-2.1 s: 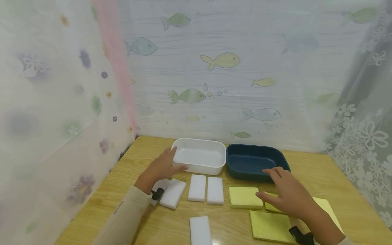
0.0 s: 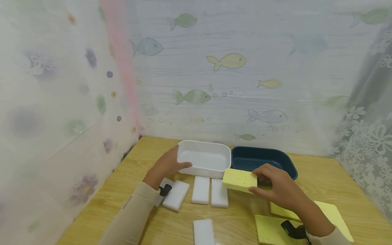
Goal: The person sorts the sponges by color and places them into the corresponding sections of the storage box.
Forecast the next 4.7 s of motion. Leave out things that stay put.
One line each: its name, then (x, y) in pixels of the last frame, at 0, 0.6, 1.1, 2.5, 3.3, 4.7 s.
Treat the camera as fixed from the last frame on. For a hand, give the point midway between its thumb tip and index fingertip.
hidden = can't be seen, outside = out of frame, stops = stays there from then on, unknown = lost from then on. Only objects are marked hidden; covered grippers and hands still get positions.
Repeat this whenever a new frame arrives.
yellow sponge: (240, 180) (225, 163) (218, 158) (209, 160) (210, 163) (210, 163)
right hand: (248, 183) (233, 167) (224, 160) (214, 160) (220, 158) (256, 193)

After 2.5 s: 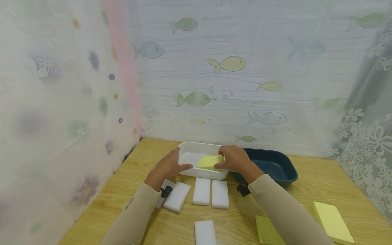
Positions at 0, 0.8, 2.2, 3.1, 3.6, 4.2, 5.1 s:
yellow sponge: (268, 231) (268, 231) (268, 231) (274, 230) (271, 227) (271, 227) (265, 222)
right hand: (215, 161) (221, 160) (256, 194) (264, 227) (263, 222) (276, 225) (272, 222)

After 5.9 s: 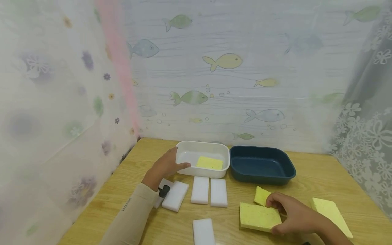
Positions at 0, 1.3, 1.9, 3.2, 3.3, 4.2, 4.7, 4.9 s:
yellow sponge: (260, 217) (243, 184) (233, 165) (213, 152) (213, 154) (209, 161) stops
right hand: (268, 216) (250, 186) (238, 169) (219, 155) (218, 155) (213, 161) (215, 159) (216, 159)

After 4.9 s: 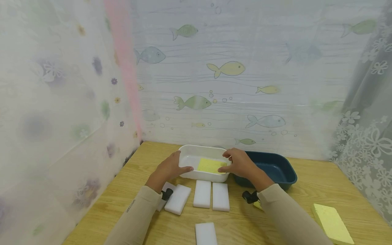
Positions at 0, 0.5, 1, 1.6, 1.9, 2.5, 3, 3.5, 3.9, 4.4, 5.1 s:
thin bright yellow sponge: (258, 205) (258, 205) (258, 205) (258, 205) (258, 205) (276, 203) (276, 201) (272, 203) (273, 207) (274, 210) (269, 193)
right hand: (219, 163) (225, 166) (235, 176) (256, 191) (266, 197) (269, 203) (268, 204) (269, 204) (276, 208) (280, 210) (270, 192)

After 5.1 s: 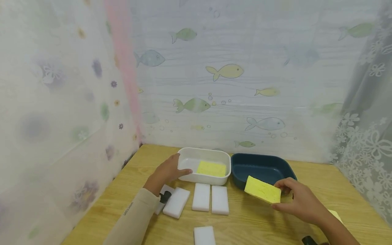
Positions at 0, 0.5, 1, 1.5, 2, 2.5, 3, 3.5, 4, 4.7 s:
thin bright yellow sponge: (263, 191) (253, 177) (243, 171) (235, 165) (229, 155) (223, 155) (217, 159) (215, 162) (214, 167) (214, 167)
right hand: (269, 195) (260, 183) (249, 176) (241, 171) (235, 161) (230, 161) (227, 167) (224, 169) (222, 170) (221, 169)

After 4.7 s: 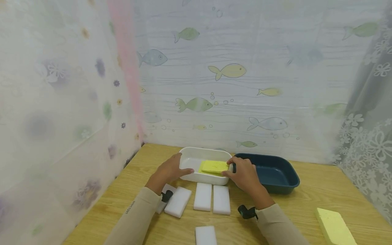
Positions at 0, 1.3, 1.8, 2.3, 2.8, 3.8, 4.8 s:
right hand: (222, 168) (223, 166) (222, 166) (230, 170) (241, 174) (271, 187) (322, 197)

